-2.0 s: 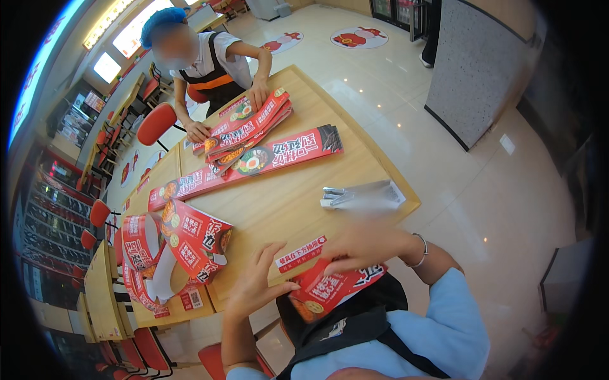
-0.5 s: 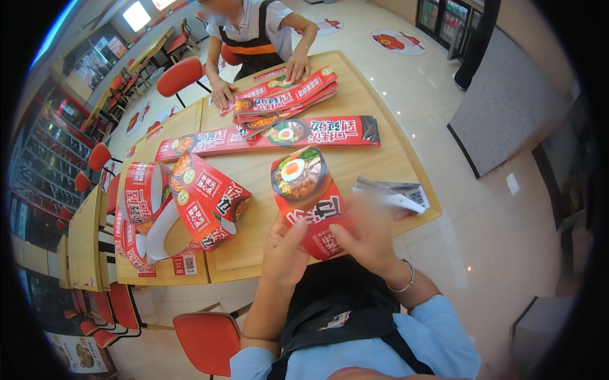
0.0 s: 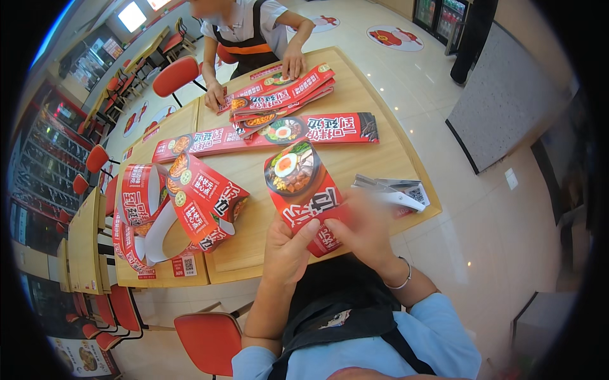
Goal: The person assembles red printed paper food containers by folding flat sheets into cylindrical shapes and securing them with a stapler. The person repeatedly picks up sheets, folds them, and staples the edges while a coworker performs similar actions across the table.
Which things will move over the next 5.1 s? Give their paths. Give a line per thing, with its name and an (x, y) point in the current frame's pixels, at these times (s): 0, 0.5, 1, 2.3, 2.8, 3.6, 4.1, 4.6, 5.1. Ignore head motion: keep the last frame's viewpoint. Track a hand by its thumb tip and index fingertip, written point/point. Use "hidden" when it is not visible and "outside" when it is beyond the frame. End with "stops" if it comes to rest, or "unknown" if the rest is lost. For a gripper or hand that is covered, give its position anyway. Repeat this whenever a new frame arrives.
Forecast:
white and metal stapler: (389, 193) (389, 193) (389, 193) (389, 193) (378, 185) (360, 227) (352, 233) (342, 240) (344, 239)
red printed paper sleeve: (304, 195) (304, 194) (323, 193) (338, 192) (307, 195) (318, 199) (322, 200) stops
left hand: (316, 223)/(307, 194) (317, 222)/(307, 192) (322, 216)/(318, 199) (327, 218)/(326, 207) (300, 218)/(301, 210) (305, 225)/(303, 221) (312, 231)/(308, 225) (316, 231)/(312, 224) (316, 235)/(313, 225)
right hand: (330, 223)/(337, 214) (328, 223)/(334, 208) (333, 215)/(336, 201) (337, 211)/(333, 194) (381, 199)/(387, 170) (371, 233)/(366, 206) (363, 240)/(356, 212) (347, 254)/(352, 221) (347, 252)/(353, 223)

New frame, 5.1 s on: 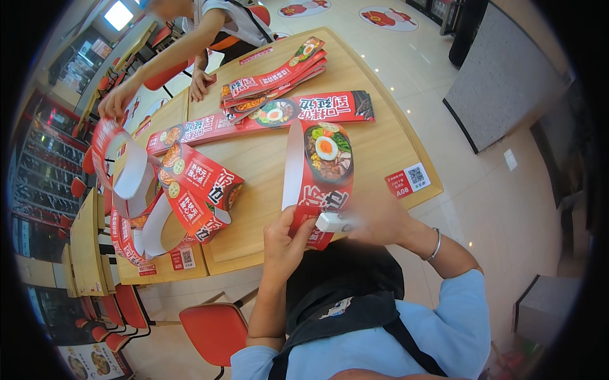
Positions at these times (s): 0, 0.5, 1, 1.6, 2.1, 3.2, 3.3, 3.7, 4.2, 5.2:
white and metal stapler: (343, 222) (342, 214) (364, 176) (370, 166) (385, 166) stops
red printed paper sleeve: (320, 182) (319, 183) (301, 174) (116, 138) (130, 178) (129, 186) stops
red printed paper sleeve: (265, 116) (265, 116) (265, 116) (265, 116) (265, 116) (261, 119) (258, 121) (276, 148) (321, 175) (328, 239)
left hand: (314, 219)/(309, 209) (315, 220)/(310, 206) (300, 202)/(292, 187) (119, 173)/(115, 161) (160, 204)/(147, 177) (299, 231)/(296, 205) (306, 213)/(303, 190) (301, 154)/(310, 143) (225, 164)/(233, 149) (298, 239)/(284, 232)
right hand: (347, 235)/(351, 205) (345, 226)/(352, 201) (374, 191)/(368, 162) (376, 161)/(372, 139) (349, 123)/(350, 112) (349, 110)/(354, 109) (349, 114)/(354, 112) (366, 210)/(377, 185) (444, 172)/(439, 170) (341, 221)/(347, 208)

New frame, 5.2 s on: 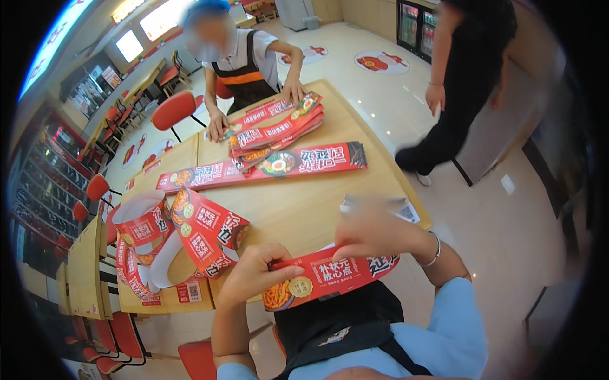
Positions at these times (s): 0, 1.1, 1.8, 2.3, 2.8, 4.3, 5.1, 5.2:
red printed paper sleeve: (328, 275) (315, 220) (310, 209) (305, 217) (306, 215) (315, 218) (320, 216) (320, 216)
left hand: (301, 273)/(289, 267) (343, 252)/(321, 220) (297, 228)/(303, 203) (302, 235)/(299, 211) (305, 233)/(301, 209) (305, 229)/(308, 208) (312, 230)/(309, 208) (313, 231)/(309, 208)
right hand: (339, 255)/(344, 245) (356, 245)/(362, 223) (346, 236)/(353, 230) (325, 226)/(334, 223) (325, 220)/(333, 219) (340, 230)/(334, 223) (338, 223)/(339, 222) (337, 223)/(340, 222)

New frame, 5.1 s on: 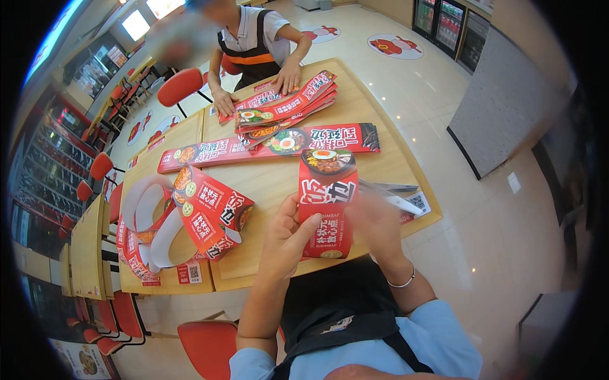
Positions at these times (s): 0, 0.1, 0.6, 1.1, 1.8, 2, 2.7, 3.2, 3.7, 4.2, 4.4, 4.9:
white and metal stapler: (390, 197) (390, 197) (390, 197) (379, 193) (379, 212) (372, 220) (358, 226) (351, 231) (346, 236) (348, 230) (349, 226) (376, 197)
red printed paper sleeve: (326, 199) (327, 199) (323, 205) (309, 203) (316, 198) (316, 198) (320, 199) (325, 197) (327, 199) (327, 198) (325, 199) (313, 185)
left hand: (319, 215)/(317, 191) (320, 216)/(316, 191) (319, 221)/(318, 198) (302, 220)/(302, 211) (308, 212)/(308, 204) (308, 213)/(307, 205) (312, 218)/(308, 214) (319, 222)/(316, 215) (318, 226)/(316, 217) (319, 227)/(316, 217) (321, 227)/(319, 217) (293, 197)/(288, 184)
right hand: (346, 209)/(347, 207) (346, 208)/(348, 208) (341, 219)/(339, 210) (377, 204)/(385, 177) (391, 223)/(390, 200) (389, 228)/(384, 203) (376, 232)/(368, 203) (371, 238)/(361, 206) (353, 252)/(359, 211) (354, 246)/(363, 216) (356, 240)/(364, 213) (385, 213)/(383, 187)

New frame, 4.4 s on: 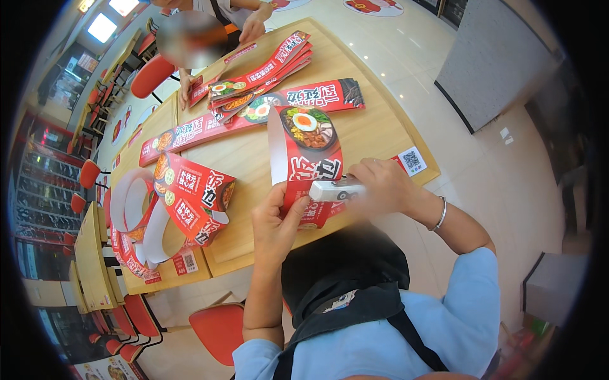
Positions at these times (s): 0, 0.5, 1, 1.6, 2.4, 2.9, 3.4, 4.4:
white and metal stapler: (339, 190) (361, 158) (362, 157) (388, 154) stops
red printed paper sleeve: (306, 164) (294, 150) (95, 163) (220, 58) stops
red printed paper sleeve: (254, 111) (254, 111) (254, 111) (254, 111) (249, 116) (255, 113) (253, 149) (263, 169)
left hand: (306, 195)/(303, 185) (271, 167)/(264, 154) (111, 189)/(108, 183) (228, 235)/(219, 215) (300, 227)/(298, 219) (301, 226)/(299, 216) (293, 161)/(301, 154) (323, 198)/(327, 186)
right hand: (348, 206)/(353, 175) (377, 173)/(371, 144) (368, 144)/(362, 121) (336, 111)/(331, 101) (337, 110)/(335, 103) (335, 102)/(337, 96) (351, 187)/(349, 183) (343, 223)/(340, 207)

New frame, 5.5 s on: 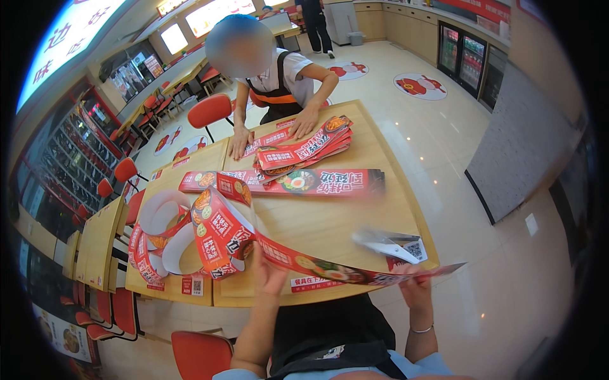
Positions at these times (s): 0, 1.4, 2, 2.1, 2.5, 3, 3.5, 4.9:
red printed paper sleeve: (314, 266) (355, 305) (344, 316) (348, 320) (339, 302) (327, 249) (311, 245) (314, 238)
left hand: (255, 244)/(263, 233) (291, 310)/(292, 299) (319, 305)/(318, 288) (329, 310)/(332, 285) (315, 311)/(319, 291) (320, 285)/(310, 260) (305, 266)/(301, 244) (306, 251)/(300, 227)
right hand: (406, 277)/(407, 275) (396, 262)/(397, 254) (358, 307)/(357, 297) (353, 313)/(351, 302) (376, 273)/(381, 259) (336, 287)/(346, 261) (321, 265)/(328, 263) (327, 257)/(337, 259)

